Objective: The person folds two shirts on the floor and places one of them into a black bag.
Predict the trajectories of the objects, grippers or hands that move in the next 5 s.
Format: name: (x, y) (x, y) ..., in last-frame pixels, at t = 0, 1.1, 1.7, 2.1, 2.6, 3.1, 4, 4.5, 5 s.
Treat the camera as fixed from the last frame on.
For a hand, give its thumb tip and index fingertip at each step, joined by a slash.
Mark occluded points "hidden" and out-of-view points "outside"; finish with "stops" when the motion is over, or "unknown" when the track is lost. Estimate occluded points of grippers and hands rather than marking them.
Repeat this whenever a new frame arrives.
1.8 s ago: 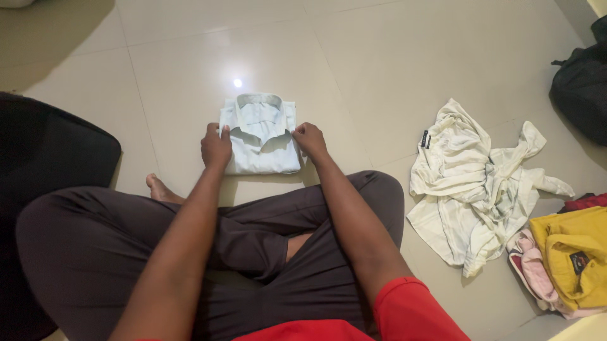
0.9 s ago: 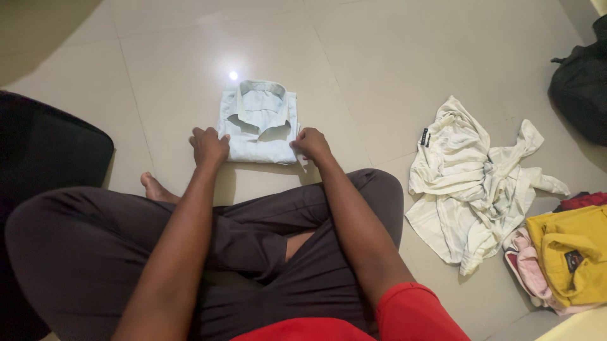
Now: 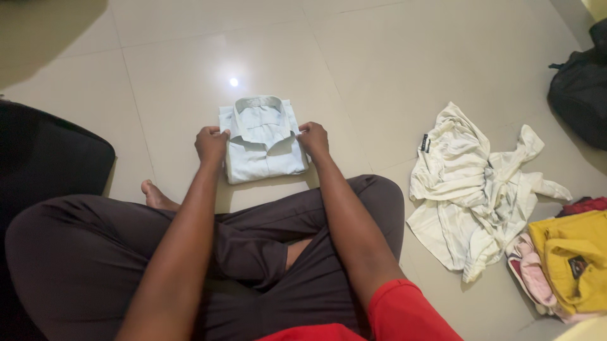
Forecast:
left hand: (227, 132)/(219, 132) (232, 162)/(225, 162) (250, 135)/(230, 136) (252, 127)/(253, 118) (262, 131)/(264, 130) (265, 129)/(264, 127) (272, 130)/(269, 119) (238, 129)/(214, 113) (223, 121)/(217, 120)
right hand: (298, 136)/(301, 129) (301, 159)/(306, 157) (289, 131)/(299, 123) (274, 128)/(276, 123) (269, 150)/(267, 136) (277, 135)/(281, 128) (276, 119)/(288, 117) (274, 131)/(276, 128) (292, 118)/(297, 114)

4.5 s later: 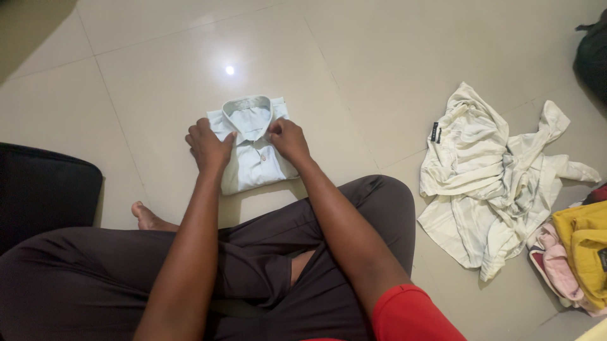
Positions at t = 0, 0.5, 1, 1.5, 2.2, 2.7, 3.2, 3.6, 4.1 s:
light blue collared shirt: (253, 146) (259, 145) (257, 135) (260, 145) (266, 154) (270, 152) (273, 154) (265, 142) (267, 145)
left hand: (234, 136)/(207, 122) (217, 129)/(211, 128) (248, 138)/(215, 123) (260, 169)/(228, 150) (242, 184)/(220, 179) (252, 182)/(235, 181) (263, 185)/(259, 167) (282, 208)/(285, 189) (5, 229)/outside
right hand: (272, 136)/(274, 132) (290, 121)/(295, 116) (276, 133)/(289, 115) (263, 171)/(279, 142) (308, 167)/(315, 158) (304, 162)/(316, 151) (299, 169)/(287, 160) (265, 169)/(270, 156) (275, 167)/(276, 158)

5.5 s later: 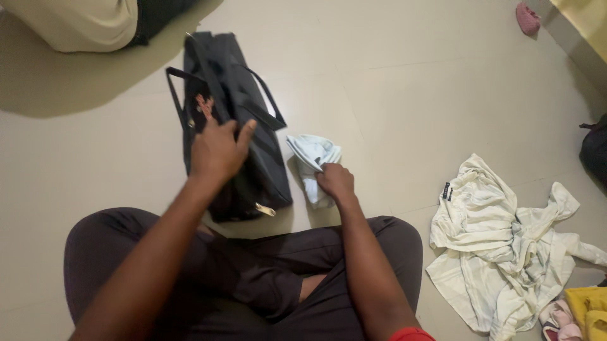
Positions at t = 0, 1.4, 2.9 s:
light blue collared shirt: (316, 165) (265, 117) hidden
left hand: (244, 123)/(229, 125) (198, 127)/(189, 98) (197, 128)/(207, 105)
right hand: (316, 175)/(322, 174) (282, 132)/(286, 128) (280, 188)/(281, 157)

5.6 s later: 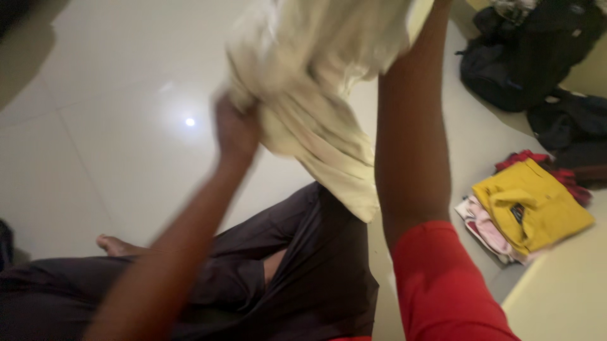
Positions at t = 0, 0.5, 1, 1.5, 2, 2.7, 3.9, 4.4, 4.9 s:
cream striped shirt: (313, 81) (228, 66) (188, 122) (159, 128) (175, 123) (189, 120) (195, 139) (193, 123) (198, 140)
left hand: (257, 95)/(259, 88) (244, 179)/(184, 128) (154, 145)/(123, 125) (183, 196)/(155, 168) (142, 186)/(135, 179) (156, 164)/(162, 150) (206, 152)/(194, 150) (246, 77)/(243, 69) unknown

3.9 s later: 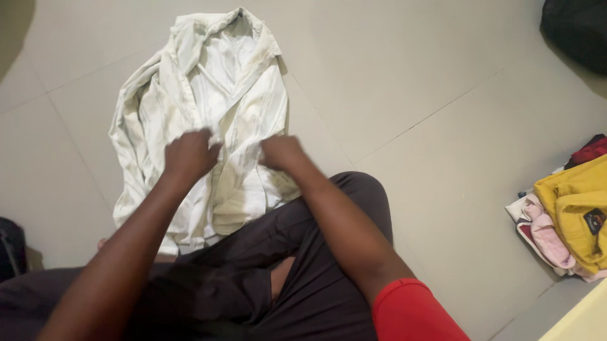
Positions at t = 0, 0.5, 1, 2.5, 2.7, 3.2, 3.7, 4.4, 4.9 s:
cream striped shirt: (209, 133) (205, 112) (212, 132) (223, 133) (216, 136) (212, 138) (210, 135) (197, 138) (205, 134)
left hand: (221, 146)/(210, 142) (271, 46)/(268, 36) unknown
right hand: (263, 166)/(266, 153) (232, 187)/(225, 170) (232, 187)/(229, 180) (329, 115)/(335, 114) (331, 123)/(333, 116) (306, 136)/(304, 134) (295, 138)/(297, 133) (267, 151)/(261, 130) (284, 150)/(284, 123)

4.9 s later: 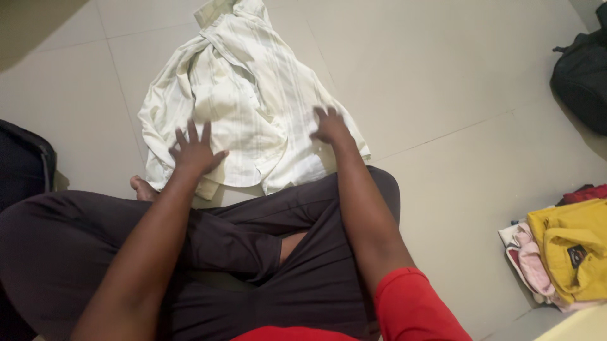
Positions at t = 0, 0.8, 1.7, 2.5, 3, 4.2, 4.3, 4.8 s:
cream striped shirt: (247, 106) (258, 116) (258, 113) (252, 112) (244, 118) (243, 110) stops
left hand: (226, 152)/(206, 122) (234, 51)/(206, 28) (220, 31)/(201, 30) (248, 72)/(249, 71) (180, 158)/(140, 135) (232, 161)/(229, 145) (245, 177)/(245, 165) (239, 178)/(245, 173)
right hand: (311, 135)/(315, 111) (276, 155)/(272, 132) (258, 148)/(262, 132) (260, 144)/(264, 133) (307, 125)/(316, 113) (262, 177)/(273, 165) (269, 174)/(273, 163) (316, 113)/(312, 111)

